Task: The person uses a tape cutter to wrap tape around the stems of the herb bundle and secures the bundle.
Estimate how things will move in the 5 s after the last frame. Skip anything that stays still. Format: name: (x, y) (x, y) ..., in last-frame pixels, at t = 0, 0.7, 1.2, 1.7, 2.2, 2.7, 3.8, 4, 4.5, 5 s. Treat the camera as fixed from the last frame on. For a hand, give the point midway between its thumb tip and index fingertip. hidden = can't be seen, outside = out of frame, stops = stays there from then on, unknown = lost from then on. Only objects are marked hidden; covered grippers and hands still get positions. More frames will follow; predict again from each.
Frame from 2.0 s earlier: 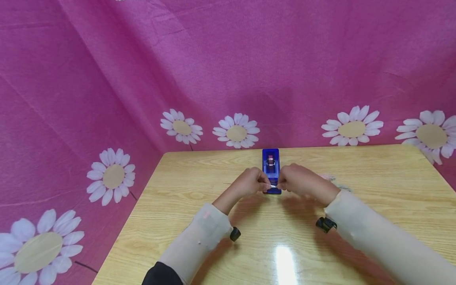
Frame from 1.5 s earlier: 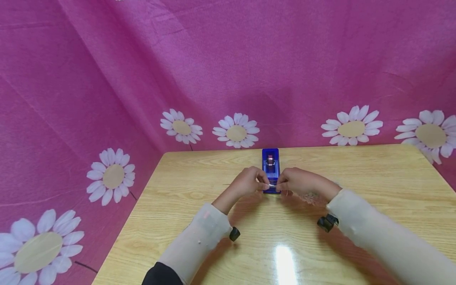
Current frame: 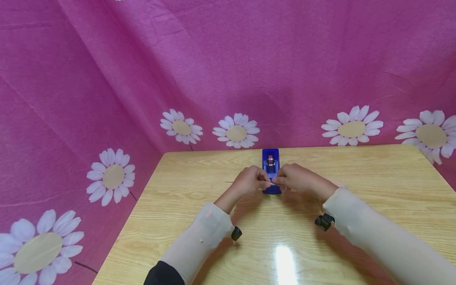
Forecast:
right hand: (277, 183) (278, 184) (279, 184) (279, 184) (280, 185) (279, 184) (272, 161) stops

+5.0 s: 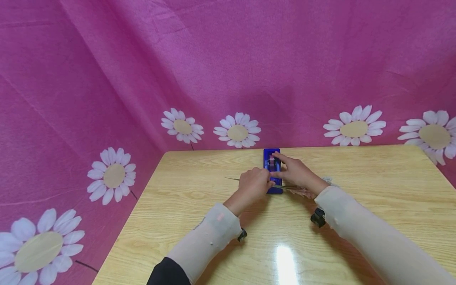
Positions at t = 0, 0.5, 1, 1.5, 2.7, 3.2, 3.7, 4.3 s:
bundle of pale green and pink herb sprigs: (293, 188) (293, 190) (293, 190) (293, 194) (293, 197) (293, 197) (292, 201) (287, 201)
left hand: (271, 184) (271, 184) (272, 183) (271, 186) (276, 187) (276, 190) (270, 194) (263, 194)

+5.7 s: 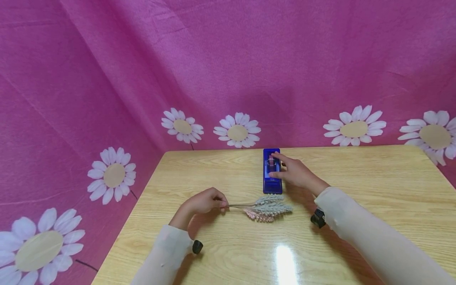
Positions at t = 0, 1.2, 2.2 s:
bundle of pale green and pink herb sprigs: (251, 206) (224, 184) hidden
left hand: (230, 204) (218, 191) unknown

